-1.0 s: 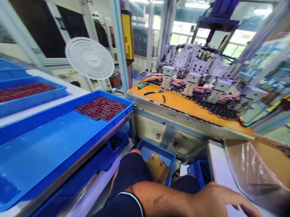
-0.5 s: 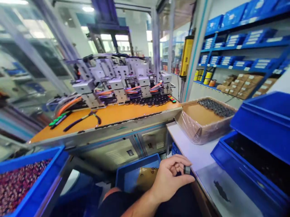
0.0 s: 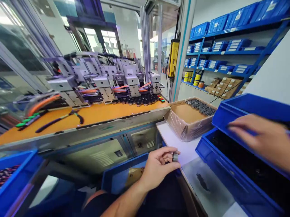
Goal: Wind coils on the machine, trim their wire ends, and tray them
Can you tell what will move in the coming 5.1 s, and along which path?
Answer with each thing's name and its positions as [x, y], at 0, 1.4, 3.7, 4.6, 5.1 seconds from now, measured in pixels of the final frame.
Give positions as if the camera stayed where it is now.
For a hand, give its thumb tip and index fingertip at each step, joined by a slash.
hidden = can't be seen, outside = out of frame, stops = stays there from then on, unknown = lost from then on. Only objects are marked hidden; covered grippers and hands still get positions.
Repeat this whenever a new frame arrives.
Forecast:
grey metal stator core: [175, 157] [188, 171] [135, 110] hidden hidden
left hand: [182, 167]/[179, 153] [193, 179]/[193, 167] [141, 113]/[139, 112] [177, 107]/[175, 103] [203, 114]/[202, 111]
right hand: [233, 131]/[230, 130] [196, 172]/[189, 167] [193, 169]/[185, 158] unknown

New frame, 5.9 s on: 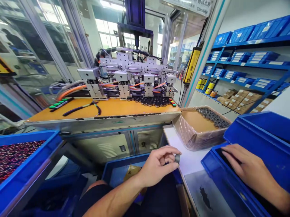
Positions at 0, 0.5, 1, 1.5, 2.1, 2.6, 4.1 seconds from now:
grey metal stator core: [177, 159] [185, 174] [192, 179] [193, 180] [193, 181] [191, 179] [193, 180]
left hand: [181, 166]/[181, 156] [190, 186]/[189, 170] [199, 195]/[196, 173] [199, 197]/[196, 173] [201, 199]/[197, 174] [199, 196]/[194, 172] [204, 197]/[195, 173]
right hand: [223, 156]/[219, 151] [203, 180]/[196, 174] [201, 180]/[196, 176] [201, 185]/[197, 175] [202, 186]/[198, 179] [200, 185]/[197, 178] [200, 188]/[196, 178]

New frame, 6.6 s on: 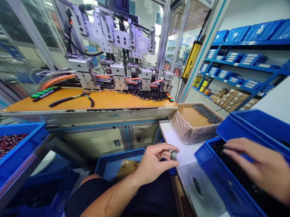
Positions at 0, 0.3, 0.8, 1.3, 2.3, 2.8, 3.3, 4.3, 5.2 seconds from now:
grey metal stator core: [174, 156] [185, 165] [190, 167] [194, 172] [195, 169] [189, 163] [151, 101] hidden hidden
black plastic end cap: hidden [197, 171] [195, 168] [198, 174] [195, 165] [191, 160] hidden hidden hidden
left hand: [181, 166]/[178, 151] [192, 179]/[190, 162] [197, 181]/[194, 163] [202, 188]/[196, 167] [195, 177]/[197, 161] [190, 167]/[189, 159] [152, 102]/[153, 102] [209, 122]/[208, 120] [182, 150]/[180, 139]

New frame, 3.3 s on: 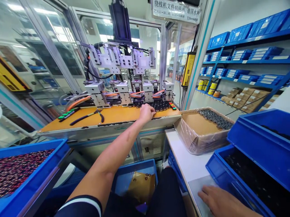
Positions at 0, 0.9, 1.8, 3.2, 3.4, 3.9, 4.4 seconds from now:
grey metal stator core: hidden hidden [178, 153] [191, 187] stops
left hand: [155, 112]/[155, 112] [217, 127]/[217, 125] [184, 162]/[183, 149] [197, 205]/[195, 180] [199, 209]/[198, 181] stops
right hand: [215, 205]/[200, 196] [246, 179]/[238, 185] [241, 171]/[239, 173] [202, 192]/[197, 184] [201, 196]/[198, 184] [202, 194]/[197, 185] [202, 195]/[196, 186]

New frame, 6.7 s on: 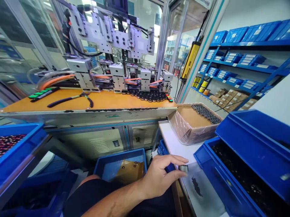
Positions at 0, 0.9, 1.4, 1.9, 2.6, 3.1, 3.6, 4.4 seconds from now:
grey metal stator core: [184, 169] [174, 160] [171, 160] [184, 163] [192, 167] [197, 174] [196, 175] [193, 172]
black plastic end cap: hidden hidden hidden [227, 151] [196, 169] [201, 176] hidden hidden
left hand: [188, 176]/[185, 168] [181, 171]/[178, 158] [178, 169]/[176, 157] [191, 176]/[188, 158] [199, 181]/[195, 162] [206, 191]/[199, 168] [200, 185]/[201, 169] [197, 181]/[199, 171]

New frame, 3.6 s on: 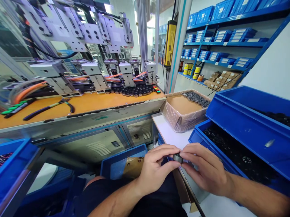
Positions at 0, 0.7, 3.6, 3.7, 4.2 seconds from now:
black and yellow cutting pliers: [56, 104] [56, 104] [56, 104] [49, 108] [29, 73]
left hand: [183, 167]/[182, 152] [180, 163]/[181, 154] [9, 117]/[20, 116] [18, 116]/[27, 115] [12, 66]/[45, 85]
right hand: [185, 162]/[180, 158] [185, 159]/[179, 156] [72, 107]/[69, 108] [67, 105]/[64, 106] [17, 62]/[21, 74]

